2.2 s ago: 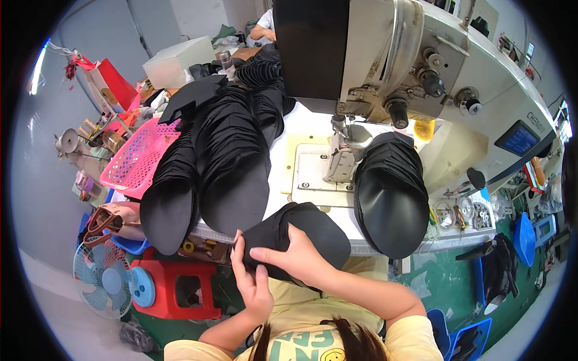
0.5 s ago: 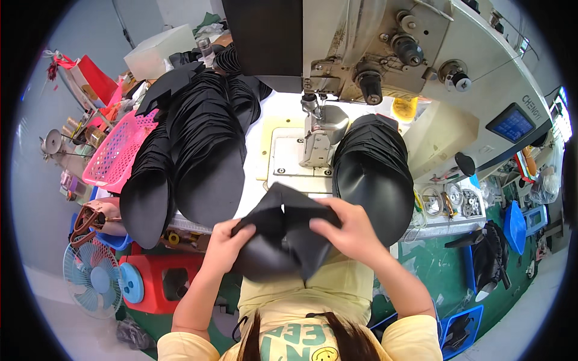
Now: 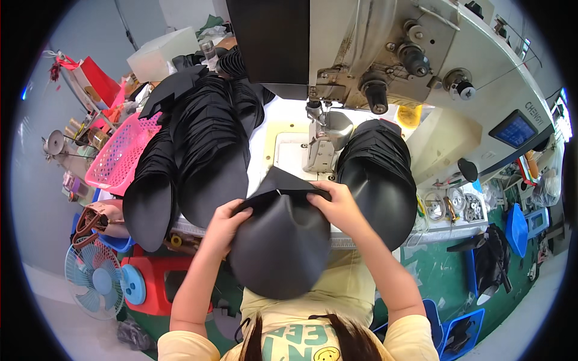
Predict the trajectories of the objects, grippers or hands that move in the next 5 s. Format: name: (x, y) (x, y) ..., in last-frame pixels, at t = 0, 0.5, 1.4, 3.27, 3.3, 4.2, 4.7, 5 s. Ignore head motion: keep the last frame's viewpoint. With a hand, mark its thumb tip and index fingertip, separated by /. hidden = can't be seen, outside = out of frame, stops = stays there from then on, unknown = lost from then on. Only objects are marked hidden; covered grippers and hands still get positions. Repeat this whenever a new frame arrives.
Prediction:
bunch of black fabric shoe uppers: (280, 235) (283, 221) (293, 221) (379, 205) (376, 205) (381, 211) stops
bunch of black fabric shoe uppers: (212, 182) (212, 182) (212, 182) (212, 182) (212, 182) (237, 206) stops
left hand: (248, 213)/(250, 205) (247, 206)/(247, 184) (266, 194)/(258, 177) (358, 192)/(351, 162) (343, 193)/(337, 166) (218, 190)/(213, 185) (217, 180)/(220, 172) (210, 160)/(212, 149)
right hand: (313, 199)/(307, 182) (315, 215)/(314, 203) (324, 215)/(331, 193) (405, 184)/(404, 157) (404, 186)/(404, 158) (232, 155)/(232, 172) (231, 163)/(235, 173) (223, 166)/(228, 171)

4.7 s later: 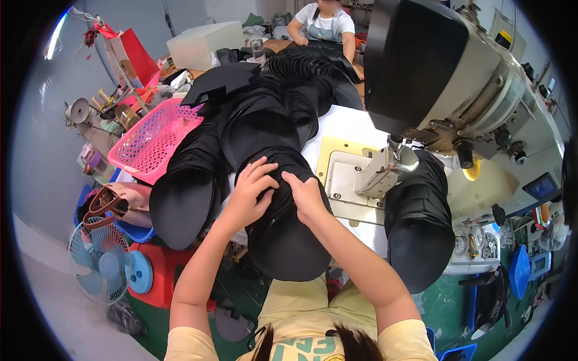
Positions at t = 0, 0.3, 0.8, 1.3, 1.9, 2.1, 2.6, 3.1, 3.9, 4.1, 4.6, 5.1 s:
bunch of black fabric shoe uppers: (284, 218) (285, 216) (310, 213) (346, 257) (325, 222) (337, 216) (340, 224) (348, 276) (339, 249) (385, 282) (412, 254) (409, 258)
left hand: (267, 189)/(273, 182) (265, 168)/(266, 156) (238, 182)/(260, 167) (285, 308)/(278, 263) (304, 276)/(317, 261) (291, 264)/(305, 248) (300, 260)/(311, 245) (295, 274)/(306, 262) (305, 227)/(317, 204) (358, 251)/(374, 227) (393, 233)/(401, 215) (395, 232)/(408, 218)
right hand: (283, 174)/(284, 184) (281, 177)/(281, 182) (303, 177)/(281, 181) (309, 308)/(307, 295) (345, 272)/(344, 244) (353, 263)/(359, 236) (360, 274)/(359, 247) (382, 274)/(388, 259) (369, 253)/(374, 229) (421, 269)/(424, 246) (438, 240)/(445, 226) (398, 277)/(421, 247)

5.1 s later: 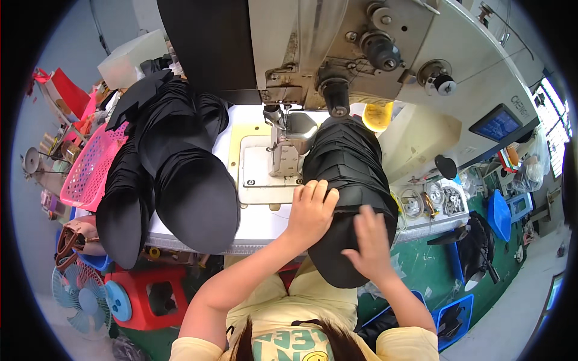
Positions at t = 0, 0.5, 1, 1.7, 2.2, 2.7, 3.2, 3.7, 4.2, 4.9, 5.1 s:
bunch of black fabric shoe uppers: (345, 235) (345, 240) (333, 238) stops
bunch of black fabric shoe uppers: (196, 199) (196, 199) (198, 207) (176, 218) (206, 199) (188, 220) (198, 216) (208, 231) (226, 250) (224, 242) (230, 230)
left hand: (325, 208)/(333, 190) (244, 200)/(235, 179) (169, 183)/(164, 146) (148, 258)/(147, 231) (202, 274)/(177, 247) (203, 261)/(201, 250) (204, 265)/(201, 253) (195, 266)/(195, 254) (189, 269)/(185, 254) (184, 242)/(180, 222) (196, 224)/(176, 196)
right hand: (340, 256)/(358, 220) (353, 246)/(359, 228) (206, 204)/(199, 201) (175, 275)/(175, 231) (220, 267)/(207, 256) (234, 258)/(214, 233) (246, 251)/(225, 232) (261, 246)/(237, 228) (261, 249)/(249, 235) (249, 212)/(251, 204) (249, 202)/(259, 182)

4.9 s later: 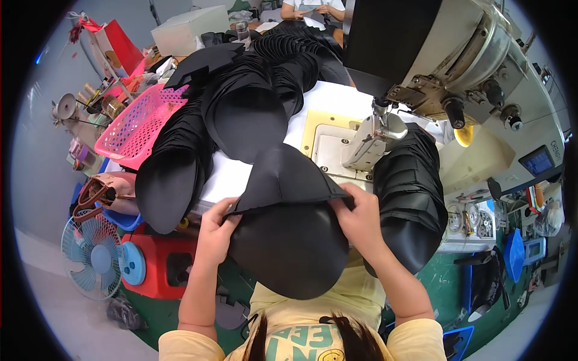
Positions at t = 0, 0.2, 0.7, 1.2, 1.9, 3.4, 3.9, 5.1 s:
bunch of black fabric shoe uppers: (289, 221) (292, 211) (290, 208) (294, 209) (398, 283) (404, 233) (402, 240) (414, 229)
left hand: (245, 214)/(244, 193) (257, 198)/(245, 164) (266, 191)/(275, 152) (262, 185)/(268, 155) (385, 257)/(402, 225) (384, 206)/(396, 183) (278, 133)/(269, 112) (270, 63)/(262, 61)
right hand: (327, 195)/(328, 188) (318, 187)/(329, 169) (299, 230)/(305, 202) (297, 229)/(304, 200) (431, 275)/(433, 248) (436, 228)/(442, 199) (430, 235)/(446, 209) (253, 72)/(245, 82)

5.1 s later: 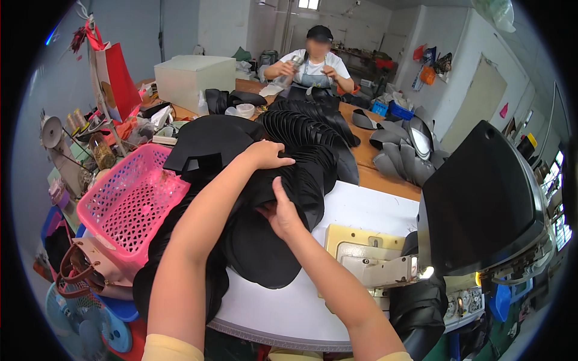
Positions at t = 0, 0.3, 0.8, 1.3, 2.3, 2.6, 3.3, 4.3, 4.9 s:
thick stack of black fabric shoe uppers: (262, 217) (286, 226) (311, 306) (296, 316) (292, 289) (294, 296) (284, 314) hidden (293, 312)
bunch of black fabric shoe uppers: hidden hidden hidden hidden hidden hidden (317, 282) (319, 312) (368, 313)
left hand: (293, 162)/(280, 152) (289, 153)/(284, 139) (271, 323)/(252, 295) (232, 320)/(244, 314) (234, 319)/(245, 305) (258, 338)/(256, 323) (257, 318)/(248, 306) (284, 302)/(310, 292) outside/(364, 341)
right hand: (278, 178)/(264, 182) (320, 161)/(287, 173) (292, 284)/(304, 287) (296, 302)/(306, 301) (261, 292)/(275, 289) (270, 318)/(286, 301) (309, 288)/(314, 273) (312, 333)/(320, 311) (348, 343)/(349, 338)

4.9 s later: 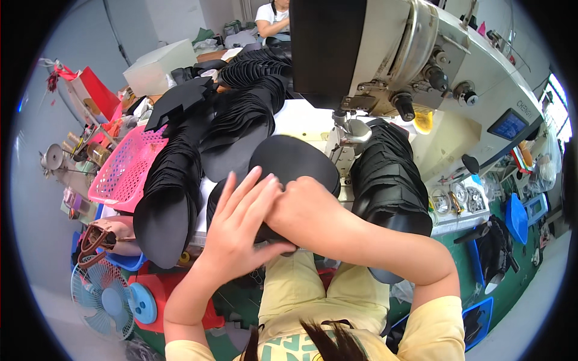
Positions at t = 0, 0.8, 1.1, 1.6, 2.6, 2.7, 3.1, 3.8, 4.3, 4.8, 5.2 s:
bunch of black fabric shoe uppers: (291, 176) (272, 168) (273, 168) (275, 201) (391, 265) (389, 265) (389, 267) (391, 251) (389, 252) (385, 244) (383, 246)
left hand: (288, 238)/(269, 188) (255, 209)/(259, 193) (236, 213)/(243, 194) (217, 204)/(221, 194) (367, 255)/(364, 234) (363, 255)/(365, 229) (365, 235)/(385, 212) (376, 231)/(406, 209) (371, 230)/(399, 206) (358, 225)/(370, 198) (358, 224)/(376, 192)
right hand: (281, 212)/(281, 207) (312, 200)/(306, 174) (316, 198)/(305, 168) (313, 192)/(308, 172) (416, 255)/(422, 253) (412, 250)/(418, 249) (414, 260)/(415, 255) (417, 256)/(425, 252) (397, 262)/(408, 254) (413, 197)/(420, 172) (397, 259)/(393, 247)

